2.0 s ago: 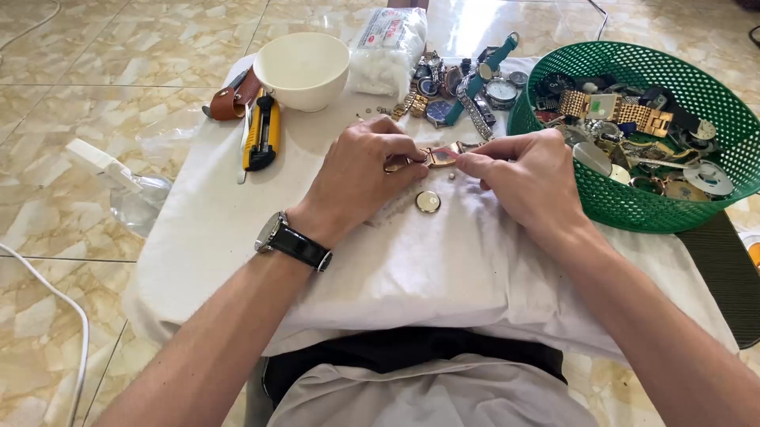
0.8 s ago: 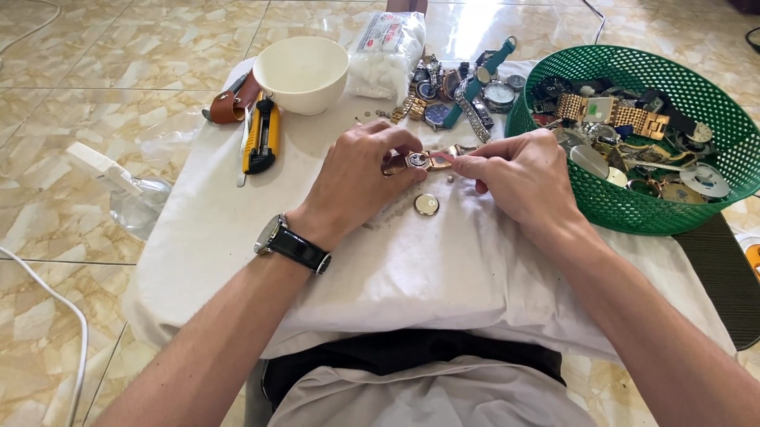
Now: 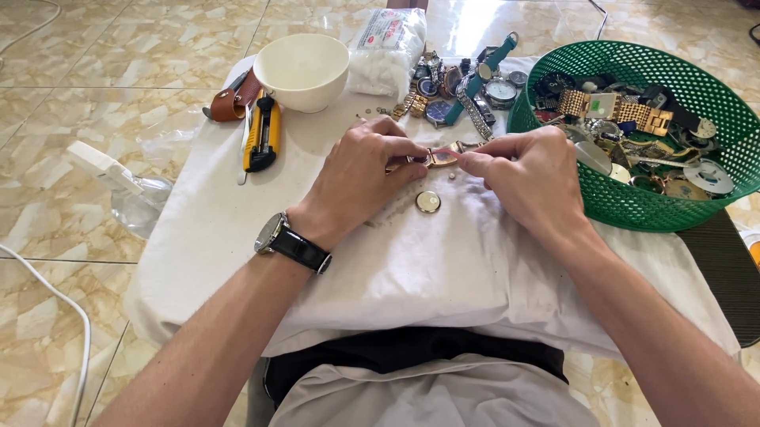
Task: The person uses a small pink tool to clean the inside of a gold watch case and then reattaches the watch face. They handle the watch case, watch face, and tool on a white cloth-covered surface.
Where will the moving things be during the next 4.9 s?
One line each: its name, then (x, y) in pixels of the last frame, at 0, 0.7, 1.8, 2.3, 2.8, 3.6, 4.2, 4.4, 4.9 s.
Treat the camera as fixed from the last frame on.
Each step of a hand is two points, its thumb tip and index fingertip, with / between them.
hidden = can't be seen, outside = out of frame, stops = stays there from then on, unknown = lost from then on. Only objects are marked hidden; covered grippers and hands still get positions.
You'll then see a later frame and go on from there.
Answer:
small pink tweezers: (452, 155) (463, 143) (453, 155) (455, 156) (460, 158) (463, 176) (461, 158) (453, 151) (450, 152)
left hand: (426, 167)/(427, 157) (422, 167)/(422, 157) (427, 173)/(424, 143) (427, 170)/(429, 137) (422, 165)/(429, 133) (435, 177)/(422, 135) (425, 167)/(421, 129) (421, 170)/(419, 138) (422, 170)/(425, 139)
right hand: (466, 163)/(465, 157) (473, 155)/(472, 146) (464, 164)/(458, 154) (464, 164)/(459, 153) (469, 170)/(465, 160) (482, 179)/(476, 171) (473, 168)/(469, 162) (464, 159)/(463, 155) (462, 163)/(458, 160)

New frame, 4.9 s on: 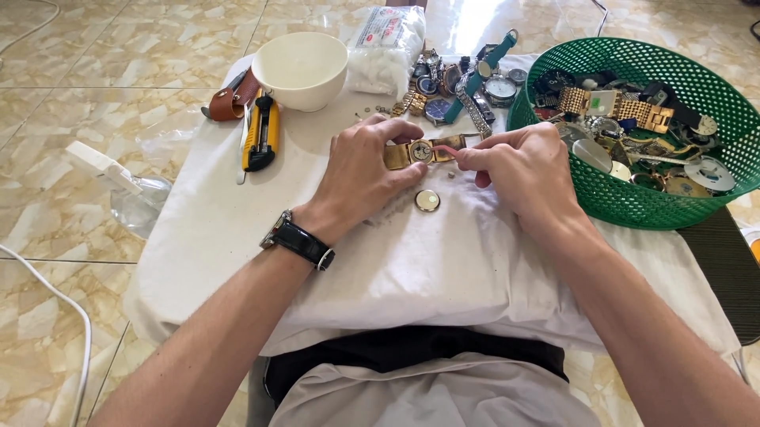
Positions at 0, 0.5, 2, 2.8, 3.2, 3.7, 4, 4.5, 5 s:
left hand: (422, 169)/(425, 137) (422, 169)/(426, 136) (426, 151)/(425, 139) (432, 163)/(435, 140) (432, 155)/(433, 146) (433, 155)/(434, 144) (434, 170)/(423, 129) (426, 172)/(426, 143) (436, 168)/(429, 141)

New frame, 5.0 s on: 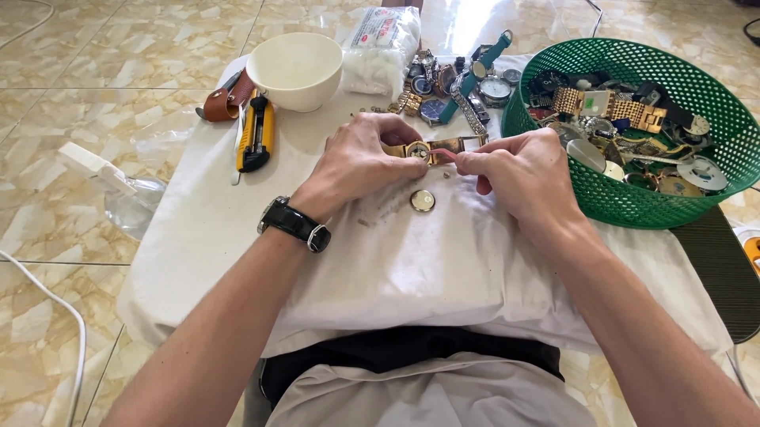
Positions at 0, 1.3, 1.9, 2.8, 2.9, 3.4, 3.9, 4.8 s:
small pink tweezers: (449, 154) (446, 170) (440, 169) (445, 155) stops
left hand: (430, 169)/(424, 142) (423, 157)/(422, 139) (421, 155)/(422, 138) (423, 154)/(423, 137) (424, 156)/(423, 138) (426, 157)/(424, 139) (426, 159)/(424, 139) (431, 165)/(435, 149)

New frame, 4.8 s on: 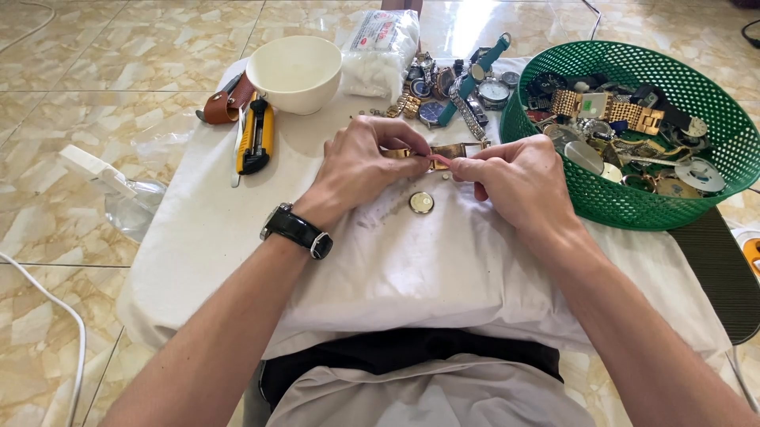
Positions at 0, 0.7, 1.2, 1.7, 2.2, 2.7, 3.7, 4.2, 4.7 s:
gold wristwatch with open case: (427, 154) (429, 154) (429, 155) (430, 156) (426, 156) (423, 155) (420, 153) (421, 151) (416, 144)
small pink tweezers: (444, 160) (455, 153) (477, 166) (465, 156) (469, 160) (460, 162) (456, 173) (460, 165) (454, 161)
left hand: (430, 166)/(434, 151) (423, 165)/(431, 151) (428, 166)/(429, 150) (427, 162)/(432, 151) (423, 166)/(433, 147) (427, 165)/(428, 142) (424, 167)/(425, 136) (422, 165)/(420, 130) (416, 158)/(416, 140)
right hand: (451, 171)/(452, 175) (461, 169)/(457, 154) (474, 169)/(479, 159) (466, 161)/(460, 143) (465, 163)/(458, 149) (464, 166)/(458, 159) (473, 177)/(464, 173) (475, 174)/(464, 166) (470, 174)/(457, 162)

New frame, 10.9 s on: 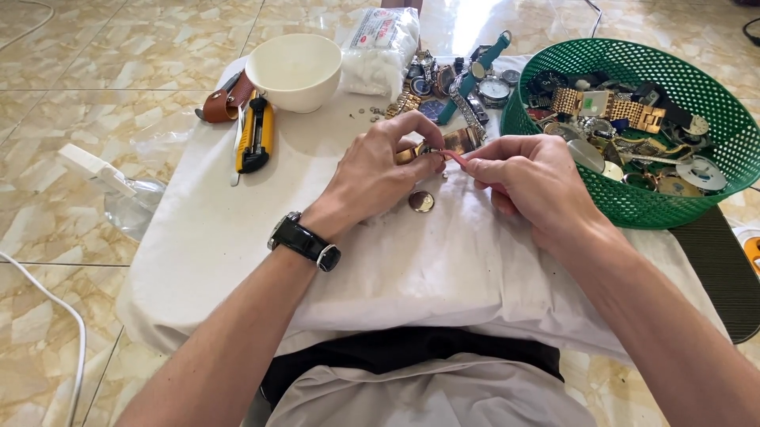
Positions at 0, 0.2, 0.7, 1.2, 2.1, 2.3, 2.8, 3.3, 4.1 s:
left hand: (445, 161)/(453, 140) (445, 159)/(452, 143) (446, 165)/(448, 140) (437, 159)/(441, 134) (435, 151)/(444, 135) stops

